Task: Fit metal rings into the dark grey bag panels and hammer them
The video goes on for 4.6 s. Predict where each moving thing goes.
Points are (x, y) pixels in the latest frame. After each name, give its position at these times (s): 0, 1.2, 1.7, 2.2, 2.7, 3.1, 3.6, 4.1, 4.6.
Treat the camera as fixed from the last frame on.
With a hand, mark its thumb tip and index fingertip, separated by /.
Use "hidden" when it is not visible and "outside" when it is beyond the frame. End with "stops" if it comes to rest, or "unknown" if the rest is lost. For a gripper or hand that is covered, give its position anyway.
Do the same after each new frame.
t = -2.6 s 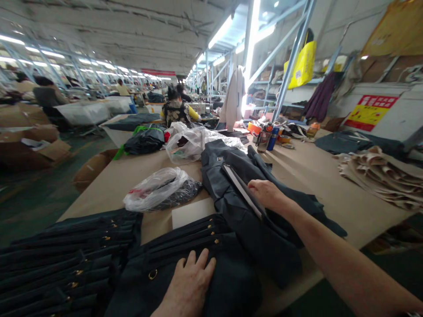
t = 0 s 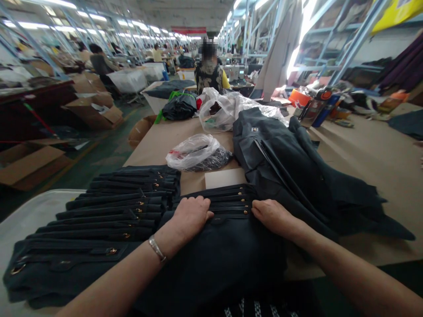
dark grey zippered bag panel: (221, 251) (194, 250) (194, 250) hidden hidden hidden hidden hidden hidden
dark grey zippered bag panel: (291, 189) (276, 194) (273, 212) hidden hidden (218, 268) (221, 253) stops
dark grey zippered bag panel: hidden hidden hidden hidden hidden (312, 184) (312, 184) (316, 185) (288, 184)
left hand: (212, 211)/(207, 210) (275, 197)/(269, 178) (254, 187)/(254, 177) (239, 191)/(226, 162) (176, 239)/(165, 244) (204, 215)/(198, 219) (229, 245)/(239, 231) (229, 244)/(238, 230) (226, 243)/(238, 229)
right hand: (254, 208)/(258, 214) (260, 178)/(267, 189) (261, 174)/(247, 171) (250, 130)/(245, 132) (263, 274)/(247, 252) (248, 224)/(251, 223) (262, 206)/(263, 195) (291, 184)/(286, 172) (295, 204)/(280, 199)

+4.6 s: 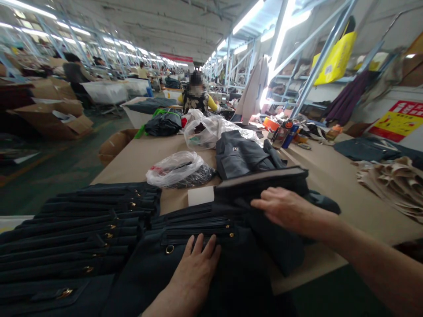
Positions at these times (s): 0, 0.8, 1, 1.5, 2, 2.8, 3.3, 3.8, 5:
dark grey zippered bag panel: (264, 198) (255, 215) (264, 192) (266, 293) outside (209, 248) (206, 252) stops
dark grey zippered bag panel: hidden hidden hidden hidden hidden (287, 168) (293, 172) (268, 195) (243, 304)
left hand: (209, 265)/(222, 248) (214, 261)/(223, 241) (205, 230)/(211, 230) (230, 247)/(231, 235) (212, 312)/outside (205, 259)/(223, 247) unknown
right hand: (270, 216)/(258, 212) (254, 186)/(251, 188) (275, 169)/(273, 172) unknown

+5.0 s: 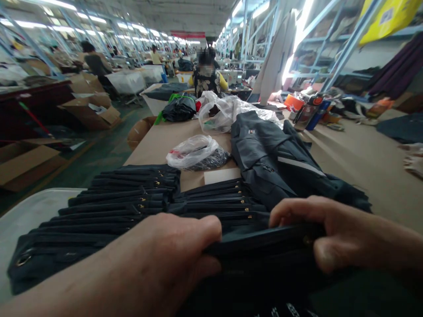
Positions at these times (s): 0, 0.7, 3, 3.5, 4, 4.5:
dark grey zippered bag panel: (254, 269) (225, 254) hidden hidden hidden hidden
dark grey zippered bag panel: hidden hidden (268, 170) (239, 159) (235, 264) (223, 253)
left hand: (213, 262)/(205, 269) (219, 225)/(222, 224) (225, 230)/(235, 224) (213, 186)/(224, 160) (205, 232)/(200, 244) (214, 222)/(217, 220)
right hand: (300, 256)/(279, 235) (252, 224)/(261, 228) (248, 148)/(245, 149) (260, 137)/(257, 140) (268, 236)/(270, 242) (254, 225)/(261, 230)

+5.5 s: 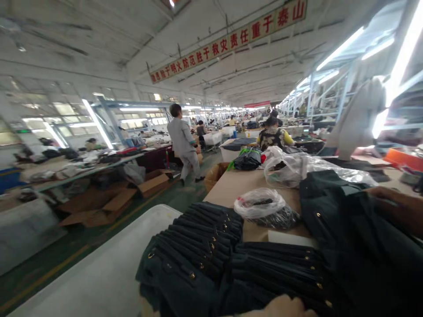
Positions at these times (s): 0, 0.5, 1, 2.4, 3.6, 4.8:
dark grey zippered bag panel: (359, 249) (363, 251) outside outside hidden hidden
dark grey zippered bag panel: hidden hidden outside (422, 239) outside outside
stack of dark grey bag panels: (274, 269) (274, 269) (274, 269) (274, 269) (274, 269) (280, 287)

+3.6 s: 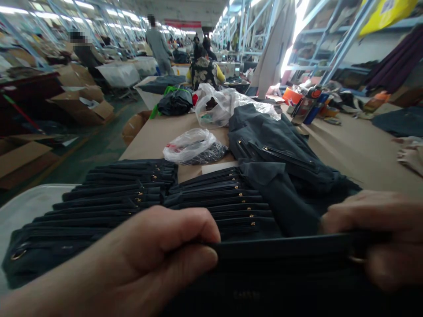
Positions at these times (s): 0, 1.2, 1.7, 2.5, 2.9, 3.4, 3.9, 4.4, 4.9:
dark grey zippered bag panel: (254, 282) (220, 253) (213, 220) (217, 224) (217, 224) hidden hidden hidden hidden
dark grey zippered bag panel: (291, 158) (291, 158) (291, 158) (280, 149) (322, 118) (296, 131) (232, 243) (225, 237) (221, 219)
stack of dark grey bag panels: (218, 198) (207, 205) (202, 183) stops
left hand: (208, 249)/(208, 252) (234, 261)/(238, 251) (217, 233)/(228, 217) (220, 230)/(230, 215) (219, 222)/(228, 207) (254, 190)/(258, 163) unknown
right hand: (338, 261)/(333, 256) (211, 181)/(218, 173) (203, 162)/(212, 159) (285, 149)/(282, 149) (345, 107)/(333, 102) (303, 140)/(297, 146) (271, 226)/(263, 221) (248, 213)/(256, 216) (273, 154)/(269, 152)

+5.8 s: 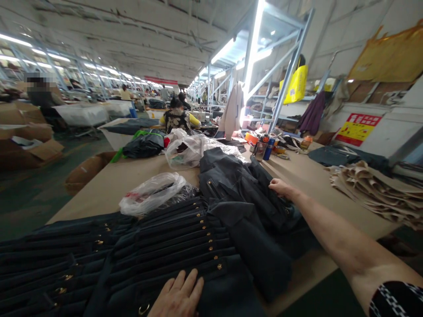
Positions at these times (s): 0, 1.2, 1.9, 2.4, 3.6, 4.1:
dark grey zippered bag panel: (268, 185) outside outside outside stops
dark grey zippered bag panel: (251, 238) (251, 238) (251, 238) (248, 234) (278, 208) hidden
left hand: (185, 313)/(203, 282) outside (187, 314)/(197, 295) outside/(204, 303) outside/(205, 301) (188, 312)/(197, 294)
right hand: (269, 187)/(269, 188) outside/(226, 299) (225, 278)/(236, 283) (239, 199)/(242, 202) (269, 203)/(263, 206) unknown

